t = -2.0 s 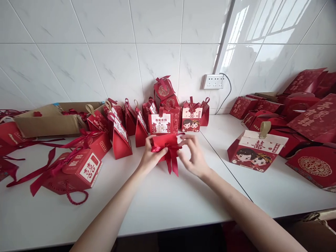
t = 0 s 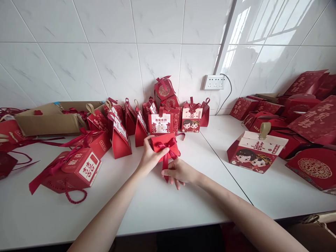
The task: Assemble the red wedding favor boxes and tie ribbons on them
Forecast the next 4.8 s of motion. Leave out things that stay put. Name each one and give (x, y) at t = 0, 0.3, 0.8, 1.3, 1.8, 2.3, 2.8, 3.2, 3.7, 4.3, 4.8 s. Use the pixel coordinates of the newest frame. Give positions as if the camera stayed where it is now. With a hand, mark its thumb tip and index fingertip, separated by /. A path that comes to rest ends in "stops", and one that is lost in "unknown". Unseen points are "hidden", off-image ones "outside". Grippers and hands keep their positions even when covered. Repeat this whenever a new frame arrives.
left hand: (168, 148)/(155, 138) (171, 152)/(158, 138) (164, 145)/(160, 147) (162, 145)/(158, 148) (162, 140)/(157, 146) (160, 143)/(157, 148) (158, 143)/(156, 146) (157, 142)/(156, 146) (155, 142)/(154, 146) (160, 144)/(157, 147) (162, 146)/(151, 136)
right hand: (159, 173)/(168, 180) (177, 140)/(186, 158) (177, 146)/(183, 154) (178, 143)/(180, 148) (177, 146)/(179, 149) (177, 142)/(183, 147) (177, 142)/(182, 148) (180, 140)/(182, 146) (181, 140)/(185, 145) (172, 161)/(178, 132) (176, 152)/(180, 146)

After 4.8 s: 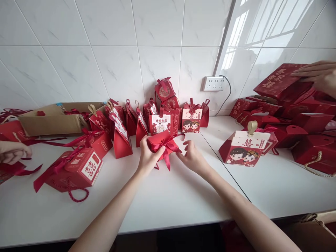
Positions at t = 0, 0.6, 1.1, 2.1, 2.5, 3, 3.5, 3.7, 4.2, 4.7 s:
red flap-top favor box with satin bow: (163, 145) (164, 148) (164, 149) (170, 150) (169, 149) (168, 148) (170, 148) (170, 149) (171, 150) (168, 153)
left hand: (162, 146)/(152, 136) (164, 147)/(152, 137) (164, 148)/(153, 138) (173, 154)/(161, 141) (162, 147)/(158, 150) (159, 144)/(155, 150) (158, 143)/(156, 149) (161, 145)/(157, 150) (161, 145)/(159, 151) (159, 146)/(156, 140)
right hand: (176, 152)/(180, 146) (162, 166)/(167, 173) (158, 175)/(164, 179) (179, 146)/(183, 154) (178, 146)/(180, 152) (179, 143)/(181, 150) (180, 141)/(183, 150) (177, 147)/(181, 145) (174, 164)/(181, 131) (170, 166)/(180, 132)

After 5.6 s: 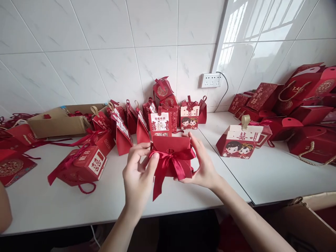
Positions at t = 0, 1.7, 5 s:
red flap-top favor box with satin bow: (172, 158) (212, 238) hidden
left hand: (156, 155)/(154, 157) outside unknown
right hand: (173, 178)/(190, 133) outside/(265, 185) unknown

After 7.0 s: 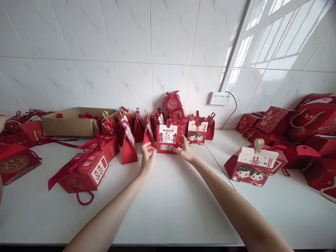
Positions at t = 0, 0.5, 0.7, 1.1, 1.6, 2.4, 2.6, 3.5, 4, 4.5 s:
red and white favor box with candy window: (167, 139) (176, 140) (179, 140) (189, 141) (175, 143) (181, 141) stops
red double-happiness box with ribbon and rope handle: (83, 173) (83, 173) (83, 173) (83, 173) (83, 173) (103, 189) (148, 200) (181, 171) (173, 158) (173, 158)
left hand: (155, 150)/(152, 145) (163, 152)/(159, 142) (167, 157)/(161, 142) (174, 162)/(164, 145) (174, 168)/(177, 155) (100, 152)/(100, 160) (138, 182)/(138, 174) (175, 162)/(175, 154) (167, 161)/(161, 142) (174, 161)/(164, 145)
right hand: (174, 146)/(179, 135) (184, 145)/(181, 142) (189, 144)/(184, 142) (193, 150)/(194, 140) (184, 159)/(185, 158) (186, 163)/(186, 164) (177, 157)/(181, 167) (192, 141)/(182, 152) (180, 159)/(179, 147) (181, 152)/(184, 156)

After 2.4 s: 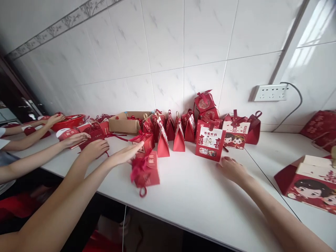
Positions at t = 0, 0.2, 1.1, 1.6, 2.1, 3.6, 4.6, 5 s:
red double-happiness box with ribbon and rope handle: (146, 170) (179, 187) (212, 169) (204, 155) (204, 156) (204, 155) (198, 152) (199, 153)
left hand: (145, 143)/(144, 149) (172, 170)/(171, 165) (205, 159)/(205, 152) (197, 158)/(192, 140) (204, 158)/(195, 142) (205, 155)/(195, 143) (198, 151)/(191, 141) (199, 153)/(191, 143)
right hand: (218, 164)/(218, 165) (208, 155)/(212, 166) (226, 141)/(214, 151) (211, 157)/(210, 145) (213, 150)/(215, 155) (196, 171)/(203, 182) (204, 167)/(213, 177) (208, 172)/(212, 178)

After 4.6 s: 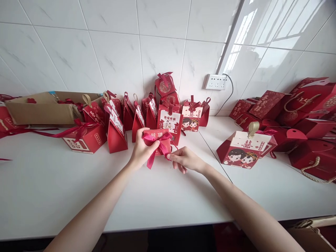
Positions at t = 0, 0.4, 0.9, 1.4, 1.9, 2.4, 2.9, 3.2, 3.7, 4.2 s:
red double-happiness box with ribbon and rope handle: (157, 142) (158, 143) (158, 140) (157, 139) (167, 169) (167, 168) (166, 177) (167, 173) (166, 182) (163, 198)
left hand: (158, 140)/(149, 130) (159, 142)/(150, 132) (158, 140)/(149, 131) (156, 135)/(148, 128) (155, 155)/(154, 145) (157, 155)/(153, 156) (139, 172)/(123, 179) (116, 173)/(106, 178) (111, 154)/(96, 161) (165, 93)/(161, 104)
right hand: (164, 157)/(173, 166) (167, 162)/(172, 168) (172, 158)/(174, 165) (220, 155)/(222, 163) (274, 144)/(273, 157) (184, 149)/(192, 157) (186, 172)/(193, 173) (208, 166)/(206, 171) (213, 139)/(208, 142) (183, 101)/(167, 105)

